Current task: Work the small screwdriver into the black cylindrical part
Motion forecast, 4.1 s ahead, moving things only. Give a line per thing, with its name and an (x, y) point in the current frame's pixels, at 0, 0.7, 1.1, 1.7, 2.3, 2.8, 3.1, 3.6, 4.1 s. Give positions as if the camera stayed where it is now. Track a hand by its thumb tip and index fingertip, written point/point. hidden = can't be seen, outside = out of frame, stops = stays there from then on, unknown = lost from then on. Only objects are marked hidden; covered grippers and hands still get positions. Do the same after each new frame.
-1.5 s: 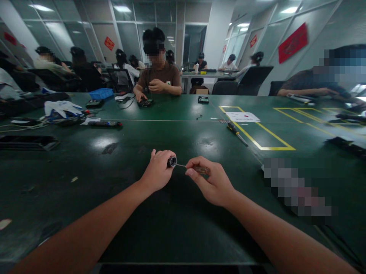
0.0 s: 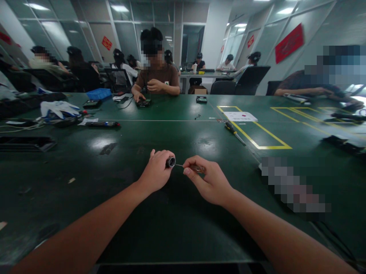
right hand: (185, 169)/(184, 170) (185, 171)/(184, 171) (184, 170)/(182, 170) (190, 162)/(184, 163) (185, 166)/(180, 165) (185, 168)/(178, 161) (188, 167)/(180, 160) (186, 170)/(176, 166) (189, 167)/(179, 164)

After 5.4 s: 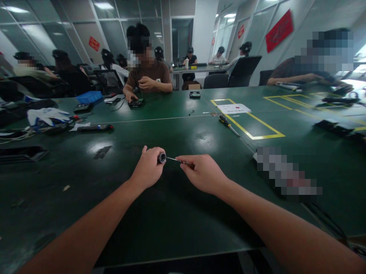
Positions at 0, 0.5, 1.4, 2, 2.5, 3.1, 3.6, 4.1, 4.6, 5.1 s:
left hand: (162, 158)/(165, 159) (163, 159)/(165, 159) (165, 159)/(166, 158) (165, 159)/(166, 159) (165, 159)/(166, 158) (165, 159)/(166, 158) (167, 160)/(167, 157) (169, 159)/(168, 156) stops
right hand: (183, 164)/(173, 161) (182, 163)/(176, 160) (183, 159)/(179, 159) (181, 161)/(178, 161) (182, 160)/(179, 161) (181, 161)/(178, 162) (181, 161)/(178, 161) (182, 160)/(181, 157) (183, 160)/(181, 159) (181, 162)/(179, 161)

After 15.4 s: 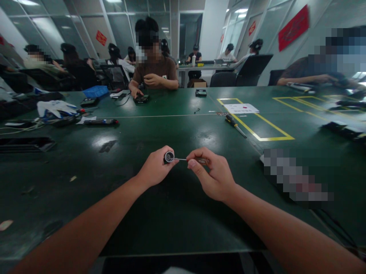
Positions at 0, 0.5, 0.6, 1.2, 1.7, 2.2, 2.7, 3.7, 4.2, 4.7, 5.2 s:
left hand: (178, 160)/(173, 158) (178, 159)/(173, 158) (178, 159)/(173, 158) (178, 159)/(173, 158) (178, 159)/(173, 158) (177, 159)/(173, 159) (176, 159)/(173, 159) (175, 158)/(171, 158) stops
right hand: (188, 161)/(187, 161) (187, 162)/(185, 161) (187, 162)/(185, 161) (188, 162)/(186, 161) (188, 162)/(186, 162) (188, 161)/(186, 162) (188, 161)/(185, 162) (186, 162)/(184, 162) (183, 167)/(179, 165) (186, 163)/(183, 163) (184, 163)/(180, 162)

